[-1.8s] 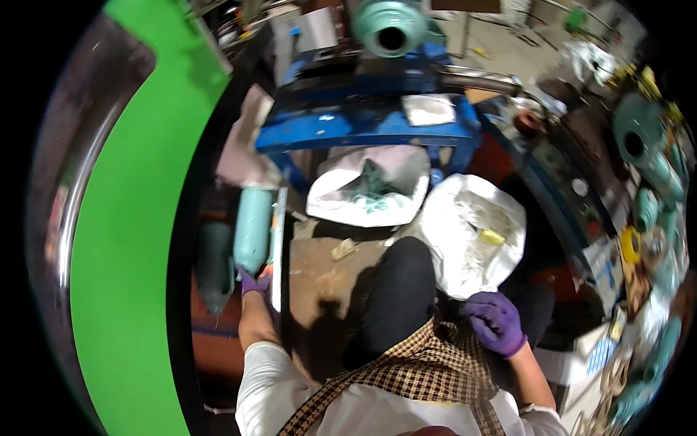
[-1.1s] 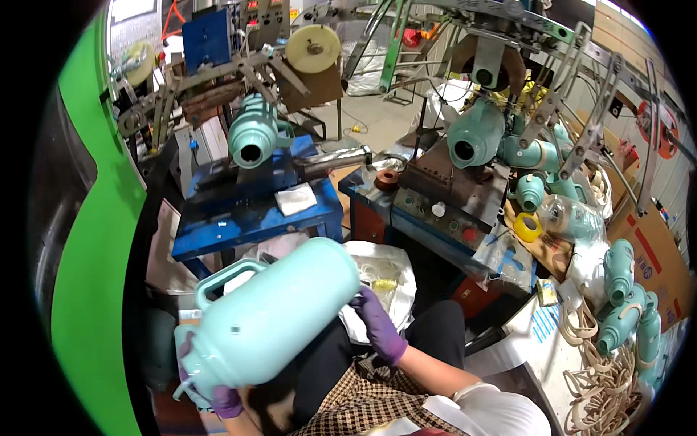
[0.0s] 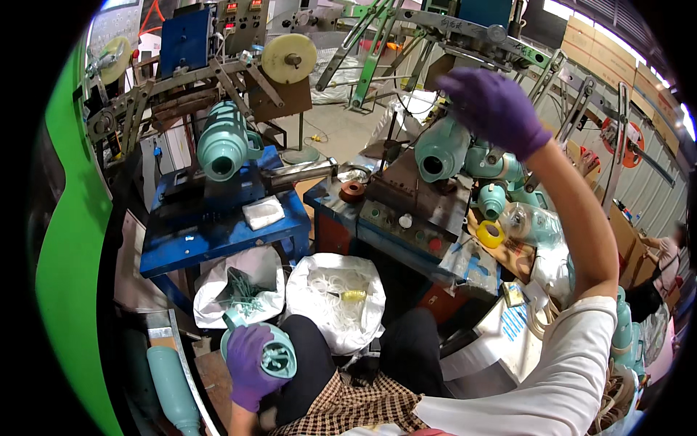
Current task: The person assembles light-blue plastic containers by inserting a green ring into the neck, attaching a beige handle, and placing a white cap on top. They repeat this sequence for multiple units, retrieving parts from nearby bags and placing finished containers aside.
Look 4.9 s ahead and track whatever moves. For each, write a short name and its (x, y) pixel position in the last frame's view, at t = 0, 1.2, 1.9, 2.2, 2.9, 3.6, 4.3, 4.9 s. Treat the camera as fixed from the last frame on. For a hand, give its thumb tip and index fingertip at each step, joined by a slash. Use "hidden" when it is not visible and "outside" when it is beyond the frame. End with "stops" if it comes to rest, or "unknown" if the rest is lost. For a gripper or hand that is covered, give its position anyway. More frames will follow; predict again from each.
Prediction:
light-blue plastic jug: (259, 349) (226, 300) (248, 354) (244, 356) (224, 372) (247, 367) (149, 303) (217, 132)
light-blue plastic jug: (224, 141) (224, 141) (224, 141) (224, 141) (224, 141) (224, 141) (229, 137) (347, 361)
white plastic ring: hidden hidden (311, 317) (326, 345) (289, 357) hidden hidden hidden
left hand: (289, 365)/(269, 339) (238, 317)/(207, 290) (270, 371)/(242, 349) (277, 366)/(249, 340) (292, 359)/(280, 336) (285, 418)/(263, 407) (159, 390)/(136, 374) (219, 180)/(233, 160)
right hand: (443, 114)/(435, 93) (333, 304)/(334, 298) (320, 311)/(314, 296) (324, 361)/(328, 355) (294, 363)/(286, 361) (330, 259)/(317, 246) (239, 182)/(239, 171) (396, 351)/(403, 337)

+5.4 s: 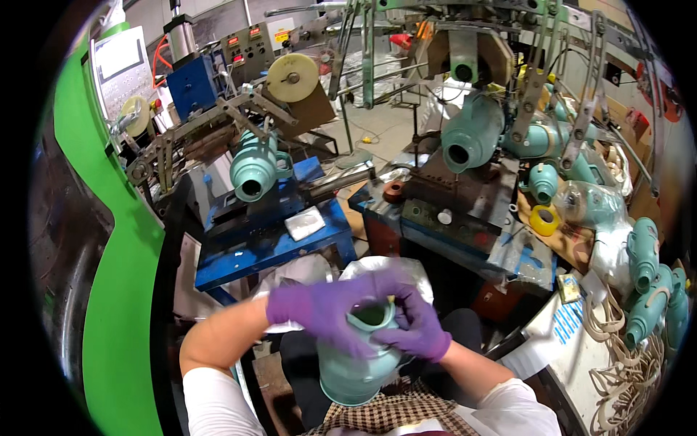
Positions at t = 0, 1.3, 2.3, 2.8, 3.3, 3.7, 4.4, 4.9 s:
light-blue plastic jug: (357, 351) (391, 185) (470, 132) stops
light-blue jug with bear print: (473, 133) (474, 319) (427, 367) (407, 346) (415, 349) (397, 322) (398, 342) (398, 343)
left hand: (373, 327)/(397, 250) (335, 221)/(327, 214) (473, 157)/(452, 140) (465, 366)/(464, 329) (436, 361)/(420, 339) (381, 286)/(370, 275) (385, 266)/(390, 270) (385, 271)/(389, 267)
right hand: (379, 339)/(380, 297) (496, 378)/(498, 368) (486, 372)/(480, 349) (467, 336)/(470, 299) (455, 338)/(454, 308) (438, 344)/(436, 317) (616, 332)/(618, 321) (664, 299)/(665, 286)

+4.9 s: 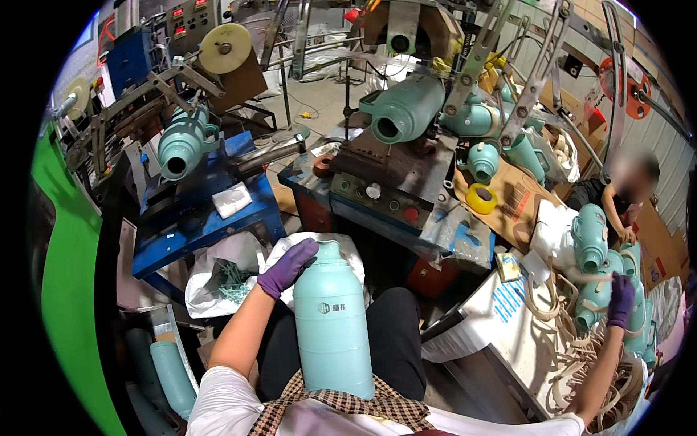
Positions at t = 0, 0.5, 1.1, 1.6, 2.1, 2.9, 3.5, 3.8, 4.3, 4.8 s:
light-blue jug with bear print: (331, 322) (349, 326) (307, 337) (311, 334) (325, 332) (340, 331) (314, 324) (314, 323) (316, 324) (349, 332)
beige curved handle: (583, 278) (399, 196) (286, 210) (280, 247) (322, 209) (308, 257) (271, 266) (267, 267) (272, 265) (321, 318)
left hand: (313, 247)/(317, 243) (332, 247)/(369, 231) (219, 263)/(291, 248) (244, 246)/(293, 248) (302, 286)/(318, 252) (309, 283)/(318, 275) (308, 292)/(312, 282) (313, 294)/(315, 282) (320, 296)/(320, 282) (334, 312)/(340, 296)
right hand: (615, 285)/(616, 273) (404, 199)/(392, 187) (333, 265)/(323, 267) (318, 309)/(302, 291) (386, 248)/(347, 243) (353, 249)/(348, 256) (319, 246)/(333, 226) (316, 246)/(329, 224) (324, 248)/(334, 226) (405, 265)/(400, 273)

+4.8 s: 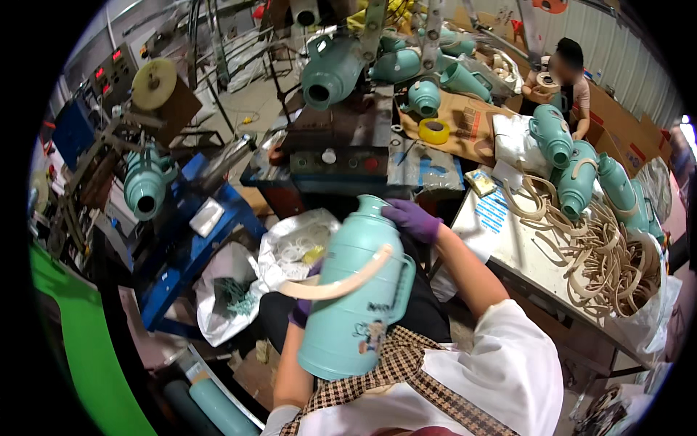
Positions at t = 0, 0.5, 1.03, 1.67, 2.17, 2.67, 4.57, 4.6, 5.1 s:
light-blue jug with bear print: (354, 291) (597, 165) (649, 191) (638, 210) stops
beige curved handle: (325, 289) (618, 186) hidden hidden hidden hidden hidden hidden hidden
left hand: (335, 280)/(336, 264) (336, 277)/(343, 265) outside outside outside outside outside outside (309, 64)/(304, 56)
right hand: (382, 210)/(380, 220) (600, 239)/(596, 227) (626, 227)/(625, 227) (617, 243)/(622, 243) (510, 265)/(507, 261) (502, 258)/(500, 248) (497, 263)/(495, 251) (498, 264)/(496, 252) (486, 213)/(487, 216)

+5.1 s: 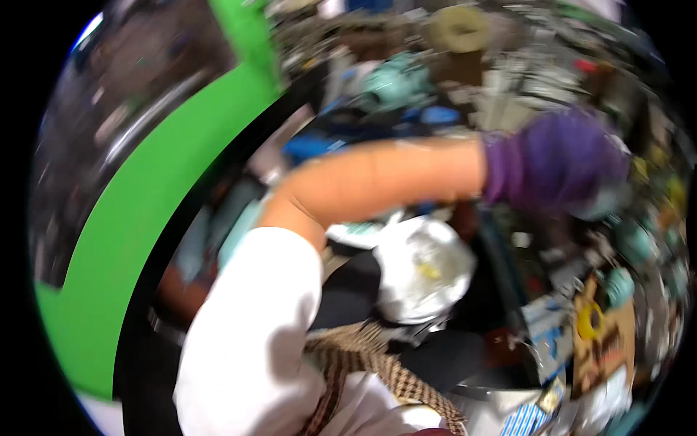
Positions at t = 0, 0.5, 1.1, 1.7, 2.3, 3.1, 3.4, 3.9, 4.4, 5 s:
light-blue plastic jug: (240, 231) (250, 233) (279, 219) (296, 229) (311, 228) (320, 193) (299, 226) (304, 236) (297, 237) (304, 233)
white plastic ring: hidden hidden hidden hidden hidden hidden hidden (317, 254) (341, 271) hidden
light-blue plastic sprue: hidden hidden hidden (331, 266) (348, 287) hidden hidden hidden hidden hidden
left hand: (596, 160)/(598, 147) (225, 254)/(232, 259) (273, 255)/(262, 246) (336, 274)/(340, 234) (345, 278)/(353, 259) (334, 222)/(329, 188) (306, 254)/(299, 224) (329, 267)/(331, 233) (340, 265)/(349, 245) (340, 274)/(355, 239)
right hand: (520, 421)/(517, 423) (510, 418)/(516, 411) (320, 261)/(333, 233) (340, 261)/(345, 243) (334, 301)/(339, 285) (417, 264)/(421, 261) (426, 261)/(431, 261) (317, 268)/(316, 253) (343, 275)/(339, 268) (340, 284)/(331, 268)

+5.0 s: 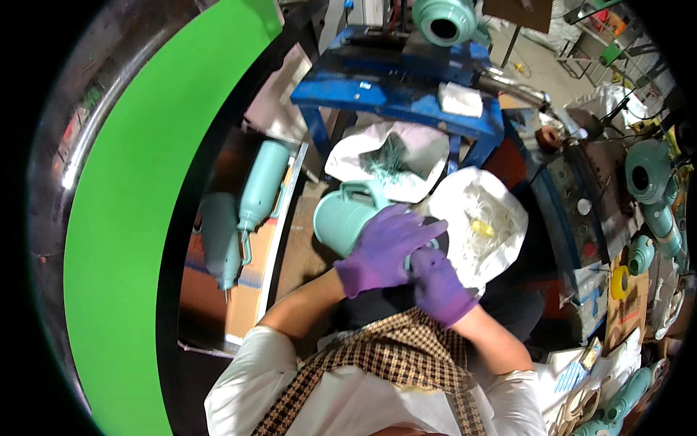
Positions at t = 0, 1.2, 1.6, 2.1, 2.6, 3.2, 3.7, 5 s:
light-blue plastic jug: (446, 20) (488, 313) (474, 320) (479, 287) (484, 145) (649, 168) (643, 171) (643, 171)
light-blue plastic jug: (649, 171) (649, 171) (649, 171) (649, 171) (607, 247) (506, 349) (521, 351) (469, 277)
light-blue plastic jug: (363, 223) (431, 9) (364, 5) stops
left hand: (417, 267)/(441, 228) (422, 12)/(410, 23) (468, 55)/(455, 44) (457, 255)/(483, 206) (382, 145)/(378, 121) (637, 178)/(631, 153) (626, 264)/(650, 241) (509, 210)/(509, 210)
right hand: (423, 281)/(411, 265) (540, 356)/(549, 336) (521, 338)/(537, 294) (602, 220)/(634, 204) (567, 310)/(582, 291) (523, 393)/(536, 369) (531, 366)/(550, 326) (585, 433)/(597, 424)

